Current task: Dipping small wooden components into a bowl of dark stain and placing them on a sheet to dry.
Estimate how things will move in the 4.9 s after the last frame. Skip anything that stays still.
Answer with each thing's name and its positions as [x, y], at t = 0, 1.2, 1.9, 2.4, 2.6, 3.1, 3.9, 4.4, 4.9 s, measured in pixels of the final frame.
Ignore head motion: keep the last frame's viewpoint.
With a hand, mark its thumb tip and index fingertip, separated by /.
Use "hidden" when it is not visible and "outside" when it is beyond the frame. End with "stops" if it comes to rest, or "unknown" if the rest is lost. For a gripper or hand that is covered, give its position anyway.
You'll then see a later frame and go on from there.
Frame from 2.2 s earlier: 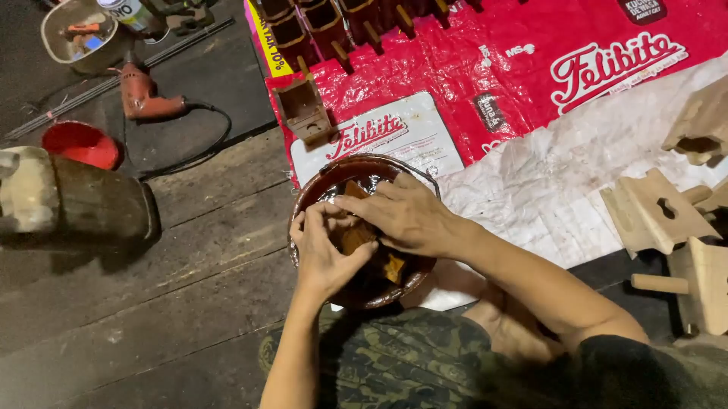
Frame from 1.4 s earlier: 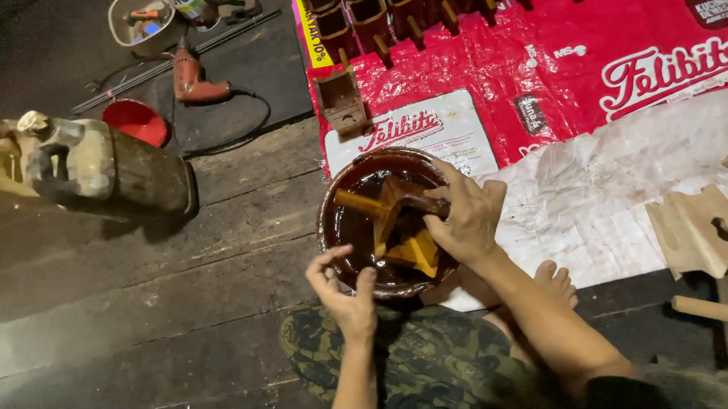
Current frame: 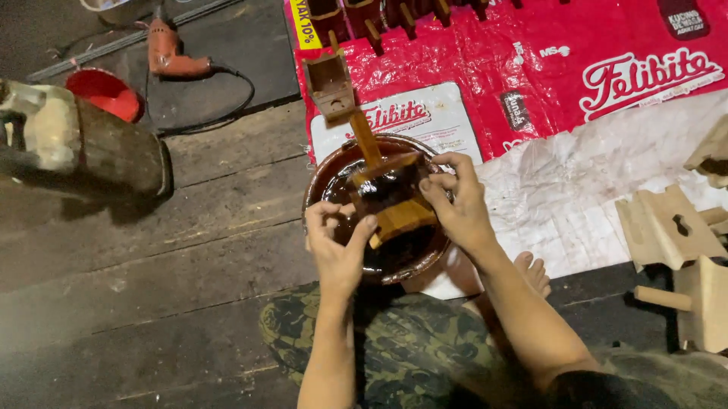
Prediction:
wooden box with peg handle: [390, 202] [402, 204] [392, 204] [440, 63] [416, 64] [377, 59] stops
left hand: [373, 219]/[336, 212] [384, 230]/[351, 216] [374, 225]/[341, 216] [259, 219]/[262, 218] [261, 211]/[270, 208] [266, 204]/[273, 202] [276, 204]/[280, 201] [278, 205]/[283, 203] [282, 208]/[295, 204]
right hand: [424, 184]/[434, 158] [430, 188]/[452, 157] [417, 192]/[436, 167] [472, 39]/[491, 27] [434, 47]/[450, 39] [391, 38]/[406, 39] [389, 34]/[404, 38] [417, 33]/[420, 42] [631, 117]/[640, 118]

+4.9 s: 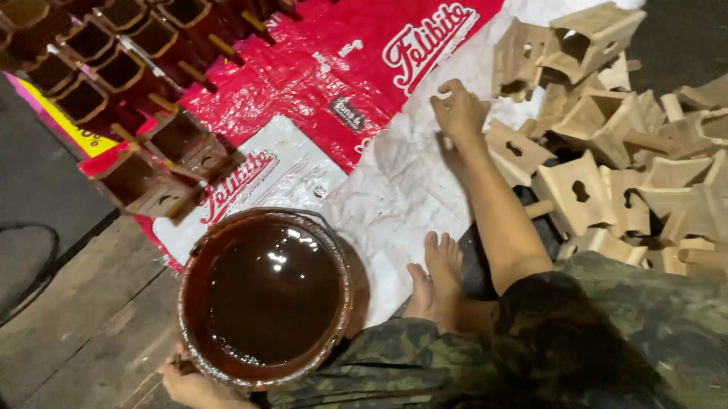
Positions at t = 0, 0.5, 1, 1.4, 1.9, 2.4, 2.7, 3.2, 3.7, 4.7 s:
wooden box with peg handle: [514, 151] [514, 151] [493, 161] [445, 103] [254, 287] [257, 304] [256, 303] [252, 306] [245, 310] [240, 311]
left hand: [162, 368]/[178, 350] [177, 386]/[189, 373] [161, 400]/[172, 384] [154, 399]/[167, 381] [161, 389]/[173, 374] [159, 382]/[171, 369] [156, 383]/[169, 371] [158, 383]/[171, 370] [161, 381]/[172, 369] [207, 377]/[180, 385]
right hand: [434, 97]/[441, 95] [538, 127]/[521, 130] [502, 177]/[491, 198] [420, 261]/[446, 250] [312, 283]/[305, 275] [270, 305]/[280, 289] [260, 303]/[266, 287] [267, 314]/[272, 297] [257, 312]/[266, 300] [278, 311]/[273, 299]

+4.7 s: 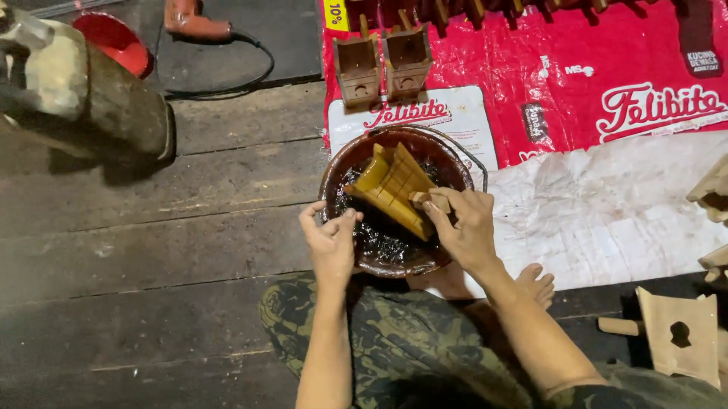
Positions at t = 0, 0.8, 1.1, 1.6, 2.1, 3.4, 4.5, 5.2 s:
wooden box with peg handle: [394, 187] [383, 172] [400, 184] [410, 192] [416, 183] [416, 205] [421, 197] [424, 194]
left hand: [350, 210]/[324, 203] [377, 196]/[339, 195] [392, 205]/[348, 201] [397, 214]/[360, 204] [400, 218]/[353, 208] [397, 238]/[363, 223] [403, 246]/[370, 225] [407, 226]/[364, 205]
right hand: [424, 206]/[430, 194] [436, 222]/[441, 197] [465, 197]/[472, 179] [470, 190]/[481, 168] [443, 181]/[464, 140] [448, 205]/[471, 186] [456, 219]/[476, 199] [452, 202]/[479, 184]

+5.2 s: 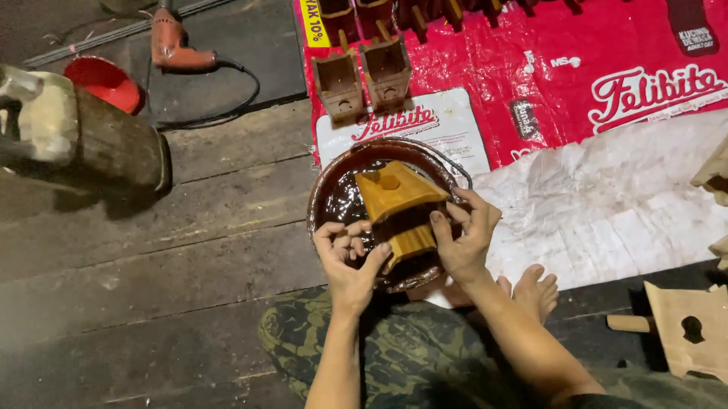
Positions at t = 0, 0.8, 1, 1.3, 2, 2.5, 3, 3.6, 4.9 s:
wooden box with peg handle: [402, 211] [400, 222] [400, 229] [408, 214] [402, 204] [410, 208] [413, 226] [406, 221] [499, 69]
left hand: [387, 245]/[343, 227] [411, 235]/[381, 193] [407, 229]/[370, 179] [386, 253]/[335, 229] [381, 233]/[321, 211] [393, 240]/[337, 207] [397, 244]/[355, 220] [391, 255]/[346, 232] [274, 230]/[256, 245]
right hand: [431, 216]/[456, 196] [399, 209]/[381, 170] [412, 206]/[392, 160] [437, 205]/[457, 153] [432, 200]/[462, 158] [450, 196]/[471, 173] [443, 208]/[464, 195] [445, 221]/[467, 204] [552, 49]/[567, 44]

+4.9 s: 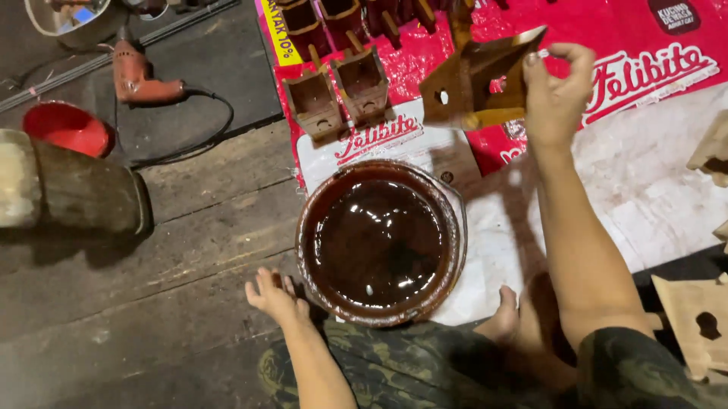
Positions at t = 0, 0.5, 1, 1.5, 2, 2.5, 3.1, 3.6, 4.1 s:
wooden box with peg handle: [480, 84] [422, 69] [407, 66] [406, 66] [408, 67] stops
left hand: [261, 270]/[245, 285] [265, 250]/[252, 264] [272, 242]/[261, 251] [276, 239]/[266, 246] [277, 237]/[268, 245] [283, 243]/[272, 246] [301, 278]/[297, 267] [281, 285]/[289, 293] [277, 287]/[282, 287]
right hand: [534, 59]/[550, 53] [440, 48]/[456, 45] [426, 42]/[440, 42] [425, 39]/[437, 41] [426, 38]/[439, 40] [451, 58]/[459, 63] outside outside outside

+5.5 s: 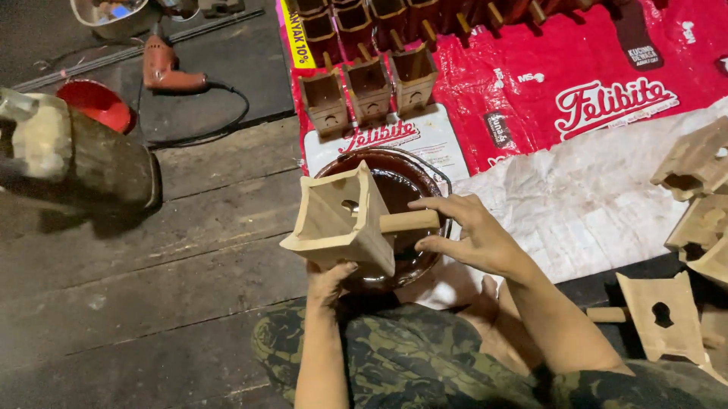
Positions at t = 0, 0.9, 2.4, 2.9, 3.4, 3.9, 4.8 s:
wooden box with peg handle: [341, 222] [351, 218] [347, 219] [345, 217] [349, 206] [347, 199] [368, 200]
left hand: [359, 262]/[335, 233] [250, 254]/[247, 253] [259, 251]/[260, 247] [261, 248]/[256, 248] [319, 224]/[299, 221] [330, 213]/[306, 222] [365, 226]/[328, 224]
right hand: [419, 250]/[411, 204] [388, 224]/[390, 209] [363, 221]/[368, 212] [364, 217]/[370, 208] [389, 217]/[398, 202] [387, 235]/[395, 221] [415, 210]/[421, 202]

